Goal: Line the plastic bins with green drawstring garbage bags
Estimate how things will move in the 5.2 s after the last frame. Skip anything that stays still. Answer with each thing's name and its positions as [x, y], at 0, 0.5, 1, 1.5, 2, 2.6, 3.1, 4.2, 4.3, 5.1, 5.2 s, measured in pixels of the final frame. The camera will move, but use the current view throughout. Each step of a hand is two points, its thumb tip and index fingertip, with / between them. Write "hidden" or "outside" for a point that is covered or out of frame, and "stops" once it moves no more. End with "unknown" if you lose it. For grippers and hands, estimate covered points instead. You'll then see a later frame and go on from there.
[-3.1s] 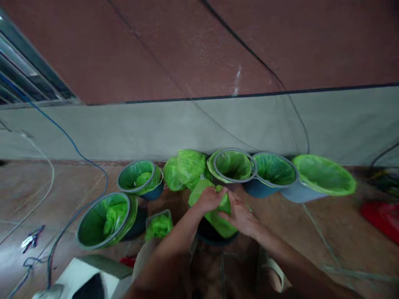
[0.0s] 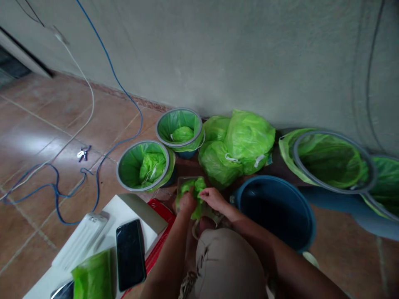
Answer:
empty green drawstring garbage bag: [195, 193] [243, 170] [336, 227] outside outside outside hidden hidden hidden hidden hidden
right hand: [202, 196]/[199, 196] [262, 165]/[260, 160] [359, 215]/[353, 193] unknown

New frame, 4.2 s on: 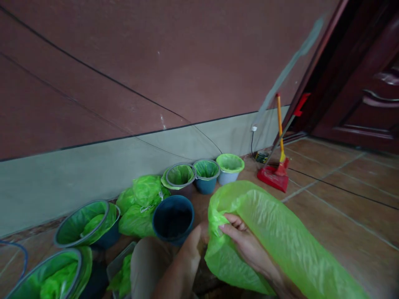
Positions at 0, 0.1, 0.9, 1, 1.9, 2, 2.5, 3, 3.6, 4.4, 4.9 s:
empty green drawstring garbage bag: [259, 224] [262, 225] [225, 188] [223, 185] [227, 182] [229, 179] [247, 176] [243, 162] [283, 168] [257, 183] [268, 193]
right hand: [219, 225]/[218, 226] [226, 219]/[224, 218] [261, 193]/[259, 186] [261, 196]/[259, 186] [285, 186]/[284, 184] [293, 180]/[294, 178] [327, 180]/[328, 175] [236, 198]/[226, 186] [234, 192]/[224, 190] [327, 172]/[328, 167] [332, 182]/[336, 176]

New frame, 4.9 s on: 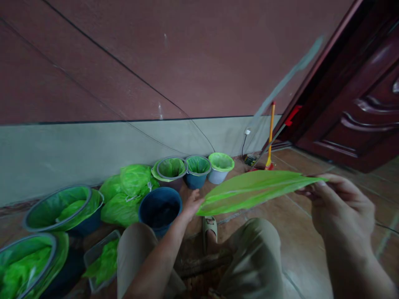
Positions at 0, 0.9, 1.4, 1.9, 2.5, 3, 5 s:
empty green drawstring garbage bag: [256, 190] [264, 211] [226, 207] [220, 204] [216, 212] [210, 207] [146, 272]
left hand: [204, 199]/[200, 191] [230, 258]/[230, 259] [177, 202]/[177, 200] [174, 198]/[175, 193] [167, 200]/[168, 194] [159, 191]/[163, 185] [97, 271]/[99, 267]
right hand: [313, 182]/[316, 178] [298, 169]/[300, 168] [271, 171]/[273, 171] [269, 175]/[271, 175] [264, 179]/[267, 179] [261, 177]/[264, 178] unknown

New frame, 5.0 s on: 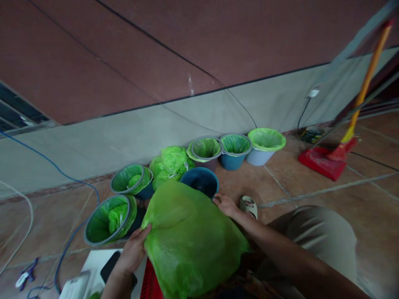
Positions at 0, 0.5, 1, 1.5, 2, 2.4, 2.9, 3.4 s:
empty green drawstring garbage bag: [190, 237] [189, 238] [199, 212] [221, 193] [225, 180] [221, 172] [218, 189] [201, 193]
left hand: [155, 228]/[156, 225] [153, 226]/[154, 224] [158, 194]/[159, 194] [167, 182]/[161, 175] [172, 176]/[171, 169] [164, 167]/[162, 167] [150, 160]/[151, 164] [149, 167]/[151, 172]

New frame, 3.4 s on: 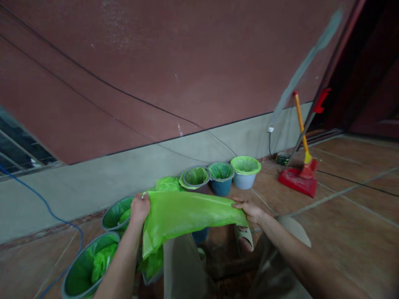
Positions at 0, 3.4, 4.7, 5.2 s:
left hand: [147, 193]/[149, 197] [172, 216]/[170, 210] [178, 199]/[179, 201] [182, 195]/[184, 196]
right hand: [232, 205]/[230, 198] [210, 206]/[213, 204] [198, 194]/[199, 196] [207, 202]/[207, 198]

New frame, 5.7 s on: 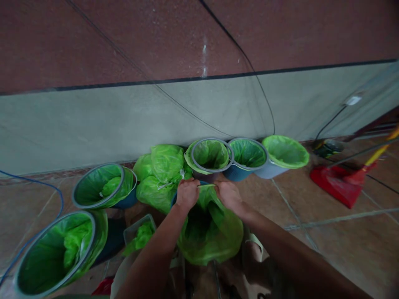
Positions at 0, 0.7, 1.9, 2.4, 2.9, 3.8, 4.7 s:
empty green drawstring garbage bag: [209, 226] [205, 215] [210, 219] [210, 219] [205, 207] [208, 213] [211, 216]
left hand: [197, 188]/[199, 189] [179, 183]/[183, 181] [202, 185]/[203, 185] [203, 187]/[205, 185] [181, 185]/[183, 187] [195, 184]/[197, 182] [203, 187]/[206, 186]
right hand: [214, 187]/[215, 192] [225, 192]/[226, 186] [213, 185]/[211, 186] [214, 184]/[209, 185] [227, 182]/[226, 185] [218, 188]/[214, 179] [212, 186]/[208, 184]

